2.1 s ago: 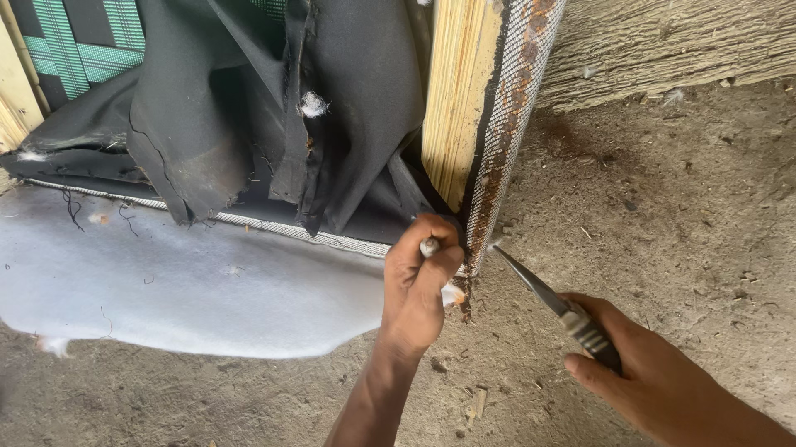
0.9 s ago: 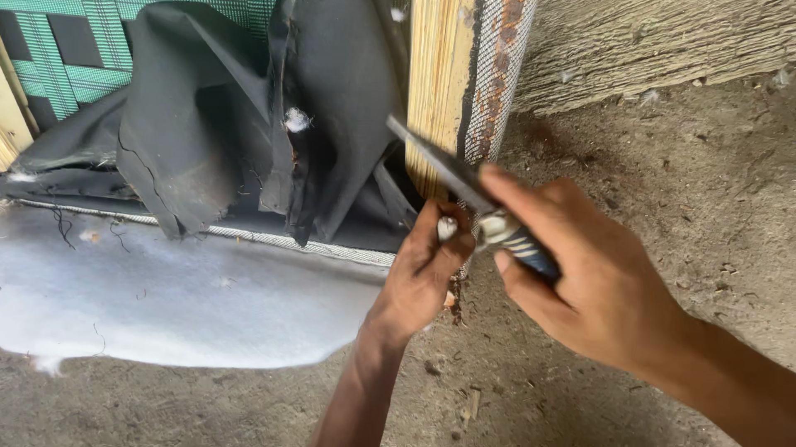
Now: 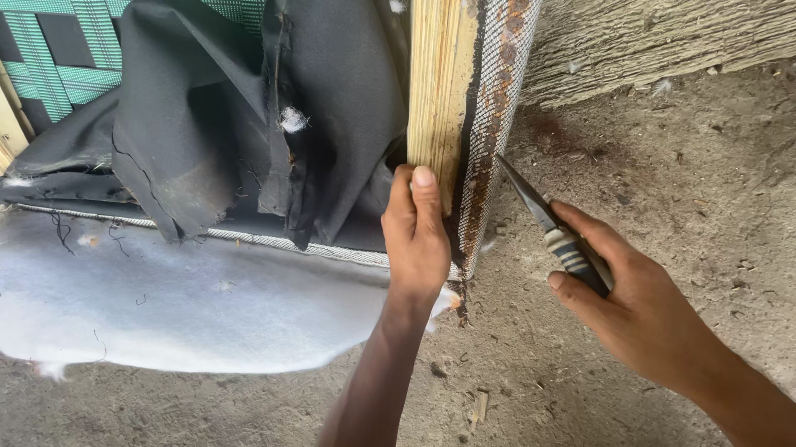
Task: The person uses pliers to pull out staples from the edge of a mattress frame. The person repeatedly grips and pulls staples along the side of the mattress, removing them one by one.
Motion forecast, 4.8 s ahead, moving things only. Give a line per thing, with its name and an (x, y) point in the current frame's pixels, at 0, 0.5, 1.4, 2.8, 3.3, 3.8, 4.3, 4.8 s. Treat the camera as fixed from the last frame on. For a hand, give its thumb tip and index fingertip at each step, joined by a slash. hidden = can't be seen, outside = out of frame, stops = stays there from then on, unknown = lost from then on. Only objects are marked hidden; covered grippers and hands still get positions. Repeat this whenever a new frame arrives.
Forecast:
needle-nose pliers: (557, 233) (509, 204) (468, 192) (503, 346) (505, 320) (502, 306) (507, 285) (531, 293)
white-handled screwdriver: (415, 189) (422, 198) (446, 202) (377, 251) (361, 248) (373, 254) (384, 233) (395, 212)
left hand: (422, 174)/(441, 193) (439, 181)/(451, 198) (477, 200)/(467, 186) (368, 237)/(391, 266) (364, 231)/(389, 258) (361, 236)/(386, 264) (353, 242)/(384, 267) (405, 191)/(422, 224)
right hand: (556, 284)/(558, 221) (511, 263)/(510, 177) (503, 236)/(456, 174) (503, 370)/(488, 335) (518, 335)/(496, 324) (509, 306)/(518, 325) (517, 286)/(517, 273) (540, 315)/(547, 301)

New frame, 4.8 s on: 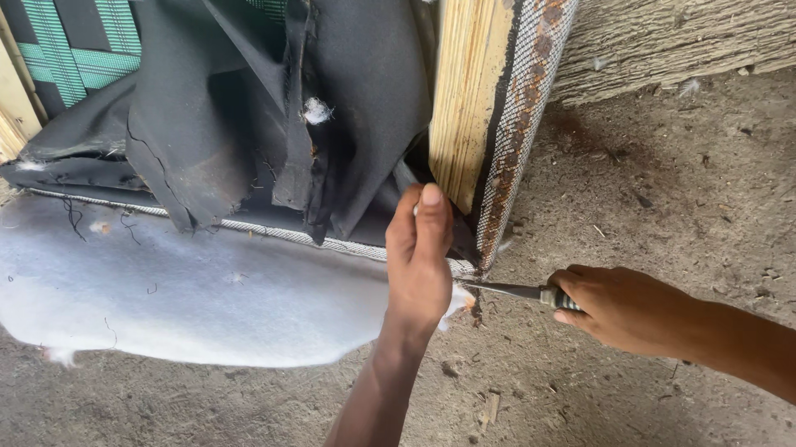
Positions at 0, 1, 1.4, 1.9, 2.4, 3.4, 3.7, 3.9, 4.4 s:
needle-nose pliers: (549, 296) (577, 324) (572, 333) (571, 341) (568, 356) (544, 278) (524, 254) (512, 244) (495, 254)
white-handled screwdriver: (418, 211) (433, 240) (433, 235) (433, 229) (433, 223) (435, 233) (439, 251) (449, 245) (455, 253)
left hand: (430, 190)/(444, 224) (423, 167)/(436, 195) (464, 189)/(474, 209) (472, 164)/(482, 176) (443, 175)/(428, 206) (456, 249)/(466, 237) (460, 264)/(457, 269) (465, 258)/(458, 253) (468, 265)/(469, 254)
right hand: (557, 319)/(564, 304) (580, 349)/(583, 341) (576, 358)/(574, 350) (572, 369)/(571, 359) (568, 384)/(567, 377) (553, 341)/(551, 258) (532, 311)/(530, 217) (537, 306)/(521, 212) (519, 296)/(506, 211)

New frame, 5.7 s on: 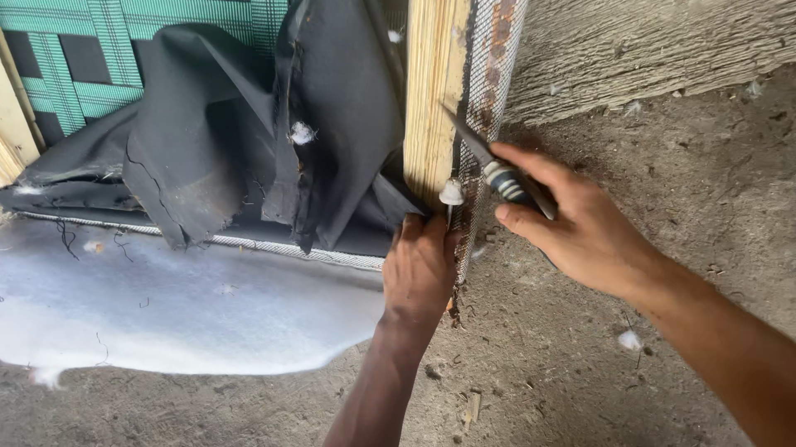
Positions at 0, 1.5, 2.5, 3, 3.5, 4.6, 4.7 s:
needle-nose pliers: (498, 171) (547, 225) (553, 256) (511, 222) (488, 137) (527, 219) (519, 213)
white-handled screwdriver: (450, 205) (438, 193) hidden hidden (441, 209) (438, 202) (439, 202)
left hand: (454, 231)/(442, 225) (452, 178)/(460, 179) (419, 192)/(443, 221) (423, 198)/(440, 223) (460, 216)/(457, 210) (453, 192)/(458, 203) (454, 191)/(459, 202)
right hand: (501, 217)/(505, 156) (533, 261)/(551, 210) (542, 291)/(559, 244) (508, 274)/(519, 205) (488, 178)/(491, 84) (528, 268)/(534, 205) (519, 262)/(522, 196)

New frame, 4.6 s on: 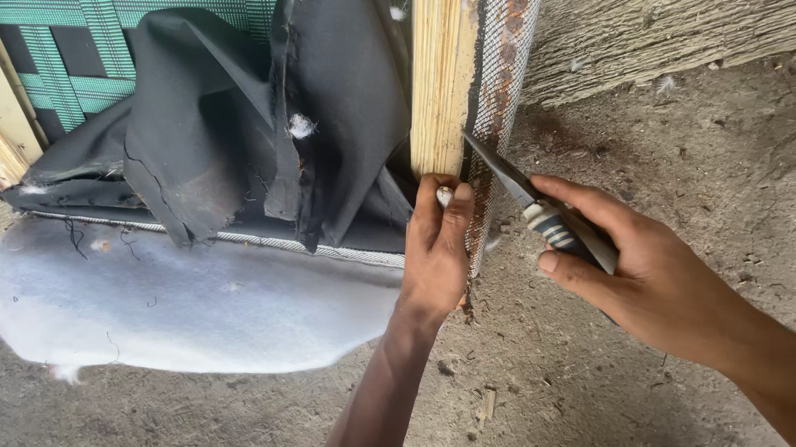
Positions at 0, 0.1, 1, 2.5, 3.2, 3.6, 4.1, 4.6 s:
needle-nose pliers: (541, 214) (532, 207) (480, 184) (526, 321) (512, 311) (510, 301) (501, 270) (506, 266)
white-handled screwdriver: (444, 197) (445, 197) (457, 201) (365, 376) (372, 389) stops
left hand: (460, 187)/(465, 197) (461, 185)/(466, 196) (479, 188)/(473, 194) (432, 322)/(441, 282) (438, 337)/(431, 293) stops
right hand: (541, 268)/(548, 198) (532, 261)/(536, 188) (507, 225)/(477, 161) (544, 358)/(519, 348) (537, 337)/(515, 301) (530, 329)/(524, 328) (539, 286)/(529, 278) (530, 271)/(522, 248)

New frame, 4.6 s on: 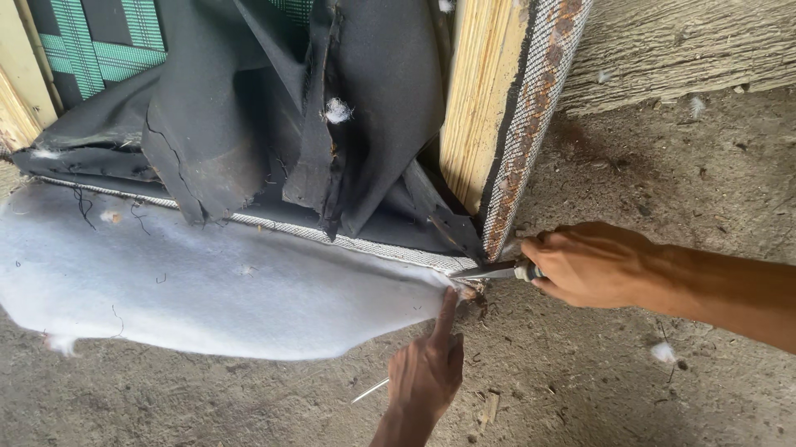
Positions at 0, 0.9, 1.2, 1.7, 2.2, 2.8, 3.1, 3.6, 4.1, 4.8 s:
needle-nose pliers: (524, 269) (573, 319) (575, 363) (573, 355) (588, 283) (516, 263) (516, 257) (530, 208) (530, 183) (527, 172)
white-handled screwdriver: (383, 384) (406, 259) (418, 225) (442, 220) (467, 245) (483, 276) (486, 270) (490, 224) (488, 196) (486, 194)
left hand: (452, 339)/(445, 290) (395, 244)/(421, 240) (434, 212)/(444, 218) (462, 212)/(465, 216) (481, 258)/(485, 253) (482, 274)/(494, 259) (483, 272)/(493, 261) (497, 242)/(494, 235) (490, 225)/(488, 214) (491, 225)/(484, 221)
right hand: (549, 276)/(541, 252) (583, 349)/(587, 346) (580, 394)/(583, 390) (576, 385)/(579, 378) (600, 361)/(594, 280) (561, 315)/(491, 250) (563, 308)/(504, 246) (555, 226)/(500, 161) (568, 230)/(527, 161) (582, 210)/(528, 158)

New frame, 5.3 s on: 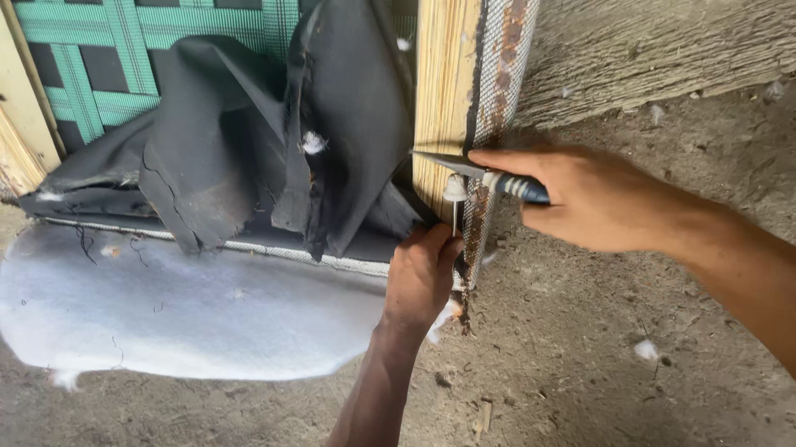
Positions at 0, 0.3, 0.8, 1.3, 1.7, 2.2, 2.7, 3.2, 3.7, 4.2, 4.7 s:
needle-nose pliers: (494, 180) (496, 168) (575, 234) (575, 327) (577, 325) (579, 323) (580, 321) (580, 324) (567, 337) (519, 278) (513, 263)
white-handled screwdriver: (455, 205) (455, 208) (452, 204) (450, 219) (449, 232) (452, 250) (447, 264) (445, 267) (453, 251) (407, 328) (374, 385)
left hand: (460, 238)/(457, 238) (460, 239)/(455, 238) (471, 236)/(451, 235) (470, 171)/(467, 164) (469, 145)/(483, 162) (482, 183)/(499, 169) (439, 162)/(448, 150) (436, 165)/(443, 156) (505, 202)/(521, 198) (437, 307)/(450, 289) (433, 351)/(438, 303)
right hand: (538, 216)/(488, 166) (528, 201)/(475, 149) (559, 270)/(577, 217) (583, 361)/(580, 303) (584, 359)/(583, 300) (585, 359)/(589, 297) (590, 359)/(602, 307) (593, 359)/(600, 309) (573, 360)/(579, 355) (558, 300)/(558, 299) (544, 273)/(536, 258)

